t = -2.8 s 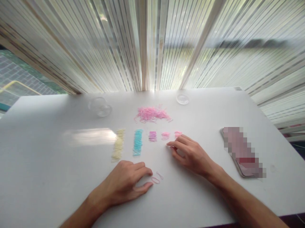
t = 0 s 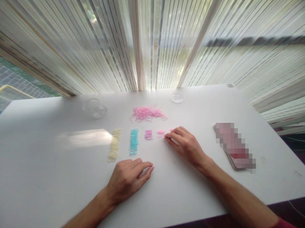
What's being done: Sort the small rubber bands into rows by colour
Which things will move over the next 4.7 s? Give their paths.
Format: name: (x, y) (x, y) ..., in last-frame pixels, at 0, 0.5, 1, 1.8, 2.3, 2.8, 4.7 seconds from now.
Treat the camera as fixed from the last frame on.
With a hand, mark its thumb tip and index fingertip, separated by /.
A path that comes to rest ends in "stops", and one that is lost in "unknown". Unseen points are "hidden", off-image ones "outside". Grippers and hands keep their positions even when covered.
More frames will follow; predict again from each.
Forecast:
left hand: (151, 167)/(151, 168) (152, 168)/(152, 169) (150, 167)/(151, 169) (133, 120)/(126, 112) (148, 107)/(139, 103) (158, 103)/(154, 98) (145, 105)/(144, 102)
right hand: (168, 138)/(165, 140) (161, 141)/(159, 143) (157, 135)/(155, 137) (182, 110)/(179, 115) stops

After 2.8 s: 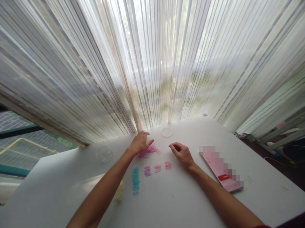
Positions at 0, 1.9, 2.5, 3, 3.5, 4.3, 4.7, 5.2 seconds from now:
left hand: (152, 140)/(149, 136) (142, 144)/(142, 140) unknown

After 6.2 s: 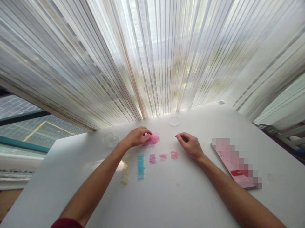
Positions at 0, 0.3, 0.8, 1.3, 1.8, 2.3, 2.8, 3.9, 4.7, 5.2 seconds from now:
small bunch of pink rubber bands: hidden hidden hidden hidden hidden hidden (162, 179) (164, 188) stops
left hand: (150, 138)/(151, 136) (154, 142)/(156, 136) (151, 133)/(153, 133) (150, 134)/(151, 134) (147, 134)/(149, 135) (147, 134)/(148, 135) (160, 179)/(160, 183) (162, 187)/(163, 188) (138, 152)/(140, 154) (140, 150)/(141, 151)

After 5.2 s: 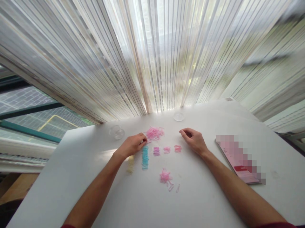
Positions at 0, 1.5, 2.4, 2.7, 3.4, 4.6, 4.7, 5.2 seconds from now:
small bunch of pink rubber bands: (165, 177) (165, 177) (165, 177) (165, 181) (163, 181) (167, 184) stops
left hand: (145, 142)/(146, 144) (158, 168)/(158, 170) (163, 187)/(165, 173) (161, 185)/(164, 174) (156, 181)/(163, 175) (158, 172)/(161, 172) (157, 172)/(161, 171) (152, 167)/(155, 167)
right hand: (180, 131)/(180, 134) (180, 132)/(180, 135) (185, 187)/(182, 178) (176, 187)/(170, 182) (166, 176)/(163, 175) (167, 173)/(164, 170) (166, 171)/(164, 171) (164, 166)/(161, 166)

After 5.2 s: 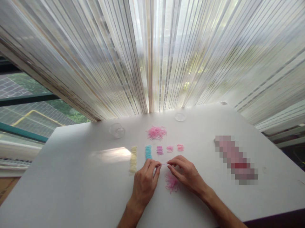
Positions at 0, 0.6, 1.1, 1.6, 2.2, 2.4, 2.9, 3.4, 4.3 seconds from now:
purple rubber band: (164, 164) (160, 153) hidden hidden hidden hidden hidden hidden hidden
pink rubber band: hidden hidden hidden hidden hidden hidden (172, 176) (170, 175) (174, 164)
left hand: (158, 166)/(161, 166) (156, 153)/(158, 151) (159, 160)/(160, 158) (170, 190)/(172, 175) (170, 186)/(172, 180) (168, 184)/(172, 182) (167, 180)/(170, 178) (166, 178)/(168, 175) (164, 175)/(166, 172)
right hand: (170, 165)/(167, 165) (175, 160)/(173, 162) (175, 159)/(173, 161) (180, 182)/(175, 178) (178, 185)/(176, 184) (178, 184)/(176, 183) (177, 181)/(175, 179) (174, 178)/(173, 177) (178, 164)/(175, 165)

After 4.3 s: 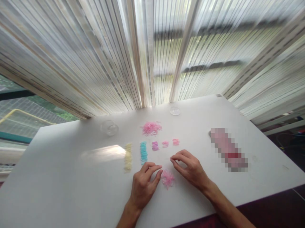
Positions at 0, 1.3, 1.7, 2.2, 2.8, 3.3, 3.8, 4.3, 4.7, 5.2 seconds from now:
pink rubber band: (169, 160) (166, 146) (165, 149) (165, 148) (166, 146) (167, 145) (166, 146) hidden hidden hidden
pale pink rubber band: hidden hidden hidden hidden hidden hidden hidden (161, 159) (164, 154) (159, 153)
left hand: (159, 171)/(162, 167) (160, 172)/(163, 170) (160, 171)/(163, 169) (160, 172)/(163, 170) (160, 171)/(163, 170) (160, 171)/(163, 170) (160, 171)/(163, 171) (160, 161)/(161, 157) (163, 154)/(161, 152) (156, 155)/(157, 154)
right hand: (174, 159)/(170, 160) (169, 146)/(167, 147) (169, 152)/(165, 152) (170, 153)/(163, 150) (170, 146)/(167, 147) (170, 145)/(168, 147) (169, 146)/(167, 148) (171, 148)/(168, 151) (169, 154)/(167, 158) (163, 153)/(162, 156)

